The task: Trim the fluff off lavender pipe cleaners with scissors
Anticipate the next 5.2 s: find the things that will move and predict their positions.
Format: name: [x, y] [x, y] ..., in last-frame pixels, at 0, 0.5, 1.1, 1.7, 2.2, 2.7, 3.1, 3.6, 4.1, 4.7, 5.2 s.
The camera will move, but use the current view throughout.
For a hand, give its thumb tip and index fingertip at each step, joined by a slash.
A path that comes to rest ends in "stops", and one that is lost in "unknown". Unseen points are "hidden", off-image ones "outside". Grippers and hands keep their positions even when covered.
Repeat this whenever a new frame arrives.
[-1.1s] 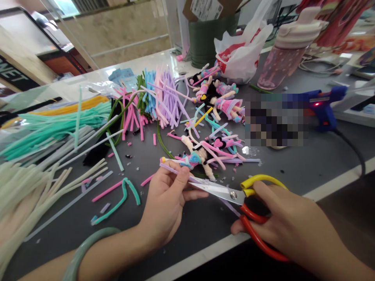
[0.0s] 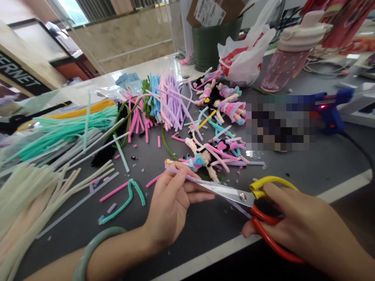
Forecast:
left hand: [195, 166]/[191, 178] [214, 185]/[203, 182] [217, 183]/[205, 183] [217, 184]/[204, 184] [219, 186]/[205, 183] [214, 187]/[204, 185] [218, 187]/[207, 186] [217, 188]/[205, 185] [217, 187]/[207, 184] [214, 185]/[208, 184] [215, 181]/[209, 179]
right hand: [245, 226]/[268, 212] [244, 227]/[267, 211] [243, 225]/[270, 209] [243, 223]/[263, 202] [242, 227]/[257, 196] [236, 223]/[257, 196] [239, 224]/[256, 198] [236, 231]/[257, 207] [238, 230]/[259, 209] [239, 226]/[260, 211] [242, 225]/[263, 208]

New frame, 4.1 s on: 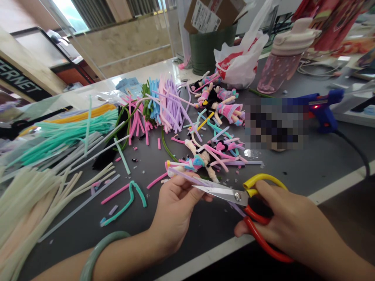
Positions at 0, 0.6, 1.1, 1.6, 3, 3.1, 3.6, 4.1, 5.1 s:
lavender pipe cleaner: [224, 197] [223, 197] [226, 193] [227, 193] [229, 195] [229, 195] [229, 196] [230, 197] [235, 206]
left hand: [216, 185]/[206, 183] [213, 183]/[207, 182] [213, 179]/[208, 178] [211, 178]/[206, 177] [214, 186]/[210, 180] [214, 185]/[210, 179] [215, 184]/[209, 181] [216, 188]/[210, 185] [224, 197]/[227, 197]

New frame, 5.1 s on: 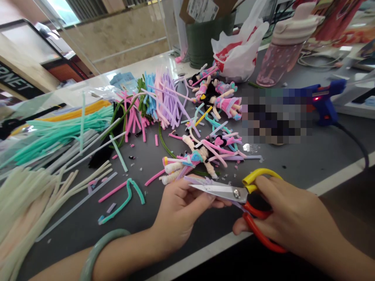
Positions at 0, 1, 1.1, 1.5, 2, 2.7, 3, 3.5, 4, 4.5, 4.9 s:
lavender pipe cleaner: [233, 201] [235, 201] [236, 202] [235, 200] [234, 199] [234, 199] [238, 196] [242, 195] [245, 199] stops
left hand: [222, 192]/[225, 193] [220, 192]/[218, 186] [219, 192]/[218, 187] [219, 189]/[220, 186] [216, 187]/[217, 186] [217, 187]/[216, 185] [214, 185]/[215, 184] [206, 175]/[202, 178] [211, 182]/[204, 180] [219, 187]/[210, 181] [215, 185]/[209, 180]
right hand: [235, 224]/[255, 199] [231, 220]/[252, 193] [231, 220]/[253, 195] [233, 219]/[254, 197] [232, 220]/[254, 200] [232, 218]/[255, 203] [233, 215]/[257, 200] [238, 216]/[265, 202] [240, 217]/[261, 196] [235, 216]/[259, 199] [237, 217]/[262, 201]

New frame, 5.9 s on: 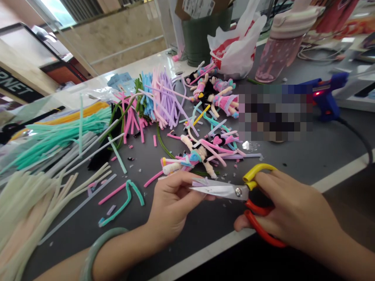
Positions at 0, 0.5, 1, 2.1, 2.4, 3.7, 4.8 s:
scissors with red and yellow handles: [243, 193] [243, 193] [242, 193] [241, 191] [241, 193] [241, 193] [264, 171]
lavender pipe cleaner: [243, 201] [244, 201] [243, 201] [245, 202] [246, 205] [247, 205] [259, 208]
left hand: [213, 189]/[209, 185] [215, 189]/[211, 185] [217, 188]/[209, 186] [209, 187]/[204, 187] [215, 188]/[208, 192] [212, 187]/[213, 189] [210, 180]/[205, 186]
right hand: [234, 219]/[258, 197] [238, 220]/[261, 200] [236, 218]/[260, 198] [230, 218]/[258, 197] [234, 221]/[255, 198] [235, 221]/[260, 204] [248, 188]/[262, 183]

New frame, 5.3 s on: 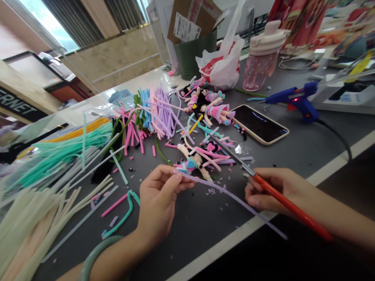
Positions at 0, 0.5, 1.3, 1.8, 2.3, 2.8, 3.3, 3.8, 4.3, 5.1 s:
scissors with red and yellow handles: [251, 173] [257, 168] [225, 160] [230, 147] [230, 151] [228, 152] [227, 152] [232, 165] [236, 176] [220, 182]
lavender pipe cleaner: [233, 196] [225, 185] [201, 185] [207, 183] [205, 185] [202, 191] [205, 190] [194, 190] [181, 177] [178, 176]
left hand: [188, 172]/[181, 178] [182, 166]/[176, 173] [196, 172]/[195, 178] [199, 179]/[198, 180] [207, 185]/[205, 182] [209, 192]/[213, 196] [205, 191]/[211, 193] [200, 186]/[210, 196] [190, 178]/[197, 181] [200, 181]/[186, 177]
right hand: [243, 200]/[257, 199] [242, 201]/[257, 195] [235, 212]/[230, 195] [235, 193]/[236, 180] [234, 198]/[234, 187] [238, 200]/[232, 189] [239, 202]/[234, 190] [222, 202]/[234, 192] [223, 213]/[237, 182] [207, 210]/[225, 178]

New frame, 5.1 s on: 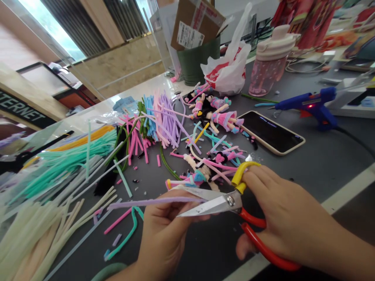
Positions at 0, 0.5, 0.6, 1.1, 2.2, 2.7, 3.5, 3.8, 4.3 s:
lavender pipe cleaner: [190, 200] [190, 199] [190, 199] [189, 200] [192, 198] [193, 196] [198, 193] [197, 195] [191, 197]
left hand: [216, 207]/[200, 202] [214, 205]/[199, 204] [213, 205]/[198, 203] [209, 205]/[194, 200] [209, 200]/[196, 196] [210, 196]/[201, 196] [205, 192]/[202, 194] [203, 191]/[199, 195] [203, 196]/[193, 195]
right hand: [221, 234]/[239, 195] [222, 233]/[243, 197] [226, 234]/[244, 198] [233, 240]/[246, 200] [234, 235]/[247, 202] [230, 231]/[250, 206] [230, 224]/[253, 206] [230, 219]/[254, 206] [227, 235]/[241, 189]

